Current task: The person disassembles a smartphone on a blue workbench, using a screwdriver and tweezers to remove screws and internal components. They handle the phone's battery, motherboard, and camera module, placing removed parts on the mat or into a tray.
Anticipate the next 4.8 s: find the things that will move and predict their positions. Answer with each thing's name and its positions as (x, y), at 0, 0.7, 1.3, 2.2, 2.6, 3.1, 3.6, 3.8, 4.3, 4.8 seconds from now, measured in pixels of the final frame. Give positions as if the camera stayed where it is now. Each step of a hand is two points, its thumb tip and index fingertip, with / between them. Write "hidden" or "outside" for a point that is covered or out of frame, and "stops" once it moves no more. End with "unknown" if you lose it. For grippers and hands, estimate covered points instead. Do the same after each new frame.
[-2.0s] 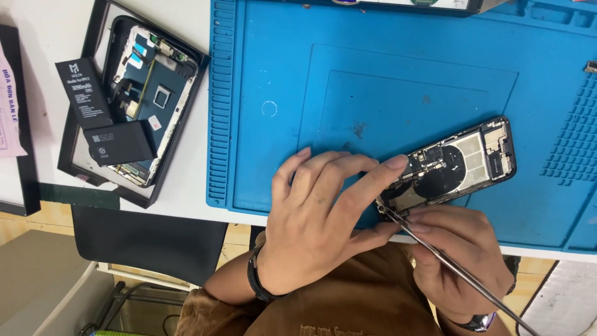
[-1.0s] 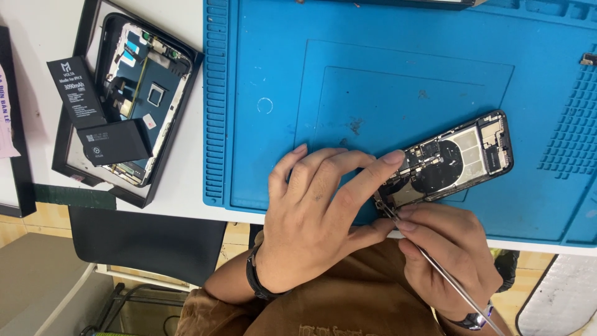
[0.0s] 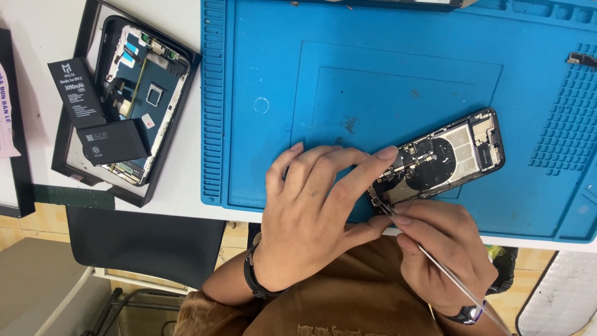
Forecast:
metal tweezers: (444, 270) (444, 269) (466, 266) (482, 199) (463, 185) outside outside outside (105, 199) outside
small silver front camera module: (375, 200) (375, 200) (376, 201) (355, 217) (247, 202) (104, 183) (113, 147) (120, 155) hidden hidden
left hand: (399, 212)/(383, 153) (399, 214)/(386, 154) (399, 211)/(386, 154) (374, 233)/(365, 179) (349, 320)/(321, 258) (317, 275)/(298, 272) (321, 200)/(315, 198) (327, 194)/(321, 192) stops
right hand: (403, 241)/(403, 222) (404, 242)/(403, 222) (416, 236)/(407, 218) (406, 208)/(433, 213) (392, 213)/(411, 225) (77, 198)/(96, 217) (90, 167)/(94, 195) (64, 154)/(78, 183) (127, 177)/(129, 193) (30, 189)/(47, 210)

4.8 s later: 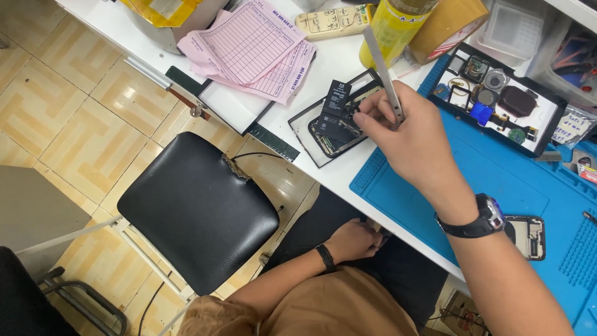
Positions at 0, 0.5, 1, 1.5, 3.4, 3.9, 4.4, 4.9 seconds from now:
opened smartphone chassis: (504, 235) (504, 235) (504, 235) (504, 235) (508, 253) (499, 260) (505, 255) (498, 255)
metal tweezers: (384, 77) (352, 84) (433, 85) outside hidden hidden hidden hidden
rectangular metal rear camera module: (478, 217) (478, 217) (478, 217) (478, 217) hidden (483, 232) (495, 228) (488, 227)
left hand: (376, 248)/(371, 247) (375, 248)/(370, 246) (374, 246)/(374, 244) (485, 279)/(476, 260) (488, 265)/(521, 215) (503, 280)/(519, 209) (495, 269)/(513, 208) (489, 269)/(512, 205)
right hand: (359, 116)/(390, 124) (353, 115)/(364, 125) (415, 120)/(442, 140) outside (587, 326)/outside (519, 297)/(545, 243) (522, 248)/(520, 238) (516, 256)/(508, 241)

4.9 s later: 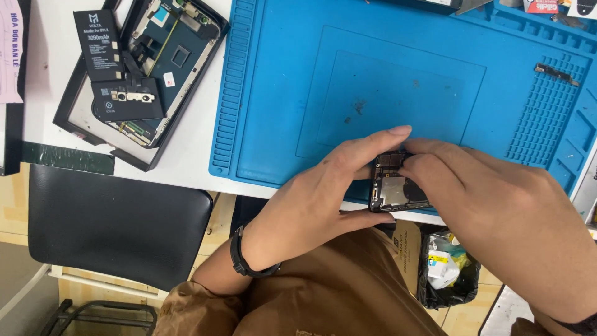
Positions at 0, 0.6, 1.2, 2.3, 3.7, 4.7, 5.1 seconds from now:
left hand: (394, 225)/(396, 137) (397, 228)/(393, 143) (393, 233)/(390, 140) (392, 231)/(385, 142) (393, 231)/(378, 136) stops
right hand: (431, 184)/(417, 170) (436, 193)/(413, 176) (407, 202)/(423, 188) (438, 198)/(408, 178) (406, 195)/(433, 215) (438, 195)/(419, 200) (420, 202)/(417, 196)

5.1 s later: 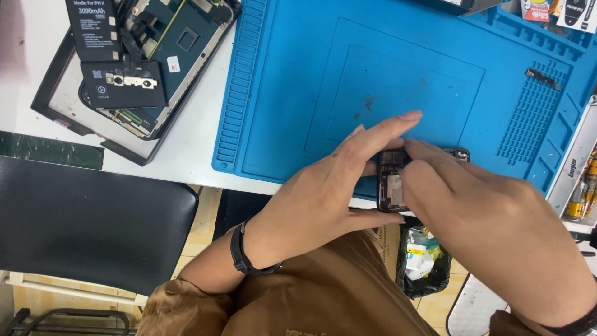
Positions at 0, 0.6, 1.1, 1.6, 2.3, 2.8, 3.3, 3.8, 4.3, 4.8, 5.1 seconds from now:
opened smartphone chassis: (422, 179) (424, 175) (399, 163) (411, 149) (440, 157) (416, 145) (409, 143) (404, 139) stops
orange patterned screwdriver: hidden (588, 169) (588, 169) (588, 169) (594, 175) (572, 202) (548, 234) (510, 201) (500, 199) (498, 200) (490, 211)
rectangular metal rear camera module: (392, 159) (396, 149) (430, 148) (426, 155) (451, 171) (434, 168) (427, 170) stops
left hand: (406, 222)/(402, 124) (415, 212)/(414, 102) (440, 160)/(437, 109) (435, 190)/(463, 101) (446, 192)/(522, 112) (428, 174)/(477, 110) (419, 168)/(460, 113) (415, 162)/(445, 95) (408, 157)/(432, 102) (410, 148)/(435, 107) (411, 146)/(437, 105)
right hand: (423, 195)/(423, 189) (430, 208)/(481, 152) (582, 236)/(595, 214) outside outside unknown

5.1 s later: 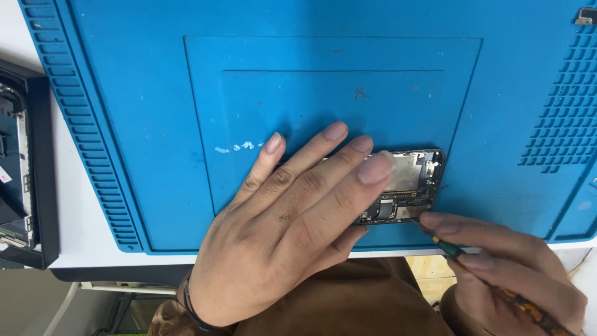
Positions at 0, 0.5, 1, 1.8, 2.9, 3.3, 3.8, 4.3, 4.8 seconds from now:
orange patterned screwdriver: (499, 289) (485, 302) (439, 300) (421, 299) (510, 325) (518, 332) (532, 328) (523, 321) (458, 310)
left hand: (363, 210)/(379, 167) (361, 210)/(379, 167) (362, 217)/(376, 169) (436, 233)/(474, 232) (448, 238)/(524, 234) (464, 238)/(523, 235) (429, 231)/(509, 221) (435, 232)/(507, 217) (439, 235)/(502, 223)
right hand: (457, 268)/(462, 254) (448, 285)/(440, 245) (421, 276)/(426, 241) (416, 268)/(420, 236) (473, 296)/(503, 297) (477, 294)/(502, 293) (509, 313)/(509, 294) (501, 315)/(473, 273) (443, 267)/(436, 230)

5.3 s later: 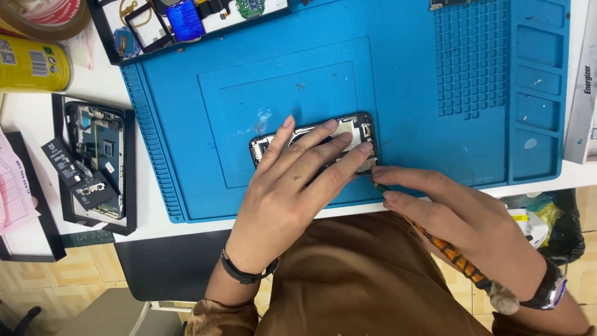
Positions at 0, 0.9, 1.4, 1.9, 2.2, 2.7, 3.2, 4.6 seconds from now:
orange patterned screwdriver: (440, 245) (430, 258) (431, 258) (438, 255) (456, 253) (463, 252) (454, 217) (449, 196)
rectangular metal rear camera module: (366, 165) (366, 165) (366, 165) (366, 165) (366, 165) (360, 159) (263, 160) hidden
left hand: (349, 169)/(365, 149) (351, 172)/(365, 152) (351, 172)/(364, 153) (352, 174)/(367, 160) (349, 169)/(364, 164) (347, 167)/(356, 159) (205, 209)/(228, 186) (50, 175)/(65, 180)
right hand: (404, 217)/(384, 193) (393, 212)/(382, 187) (394, 211)/(379, 182) (396, 216)/(391, 195) (399, 220)/(404, 206) (402, 225)/(413, 211) (409, 201)/(406, 192) (412, 187)/(413, 179)

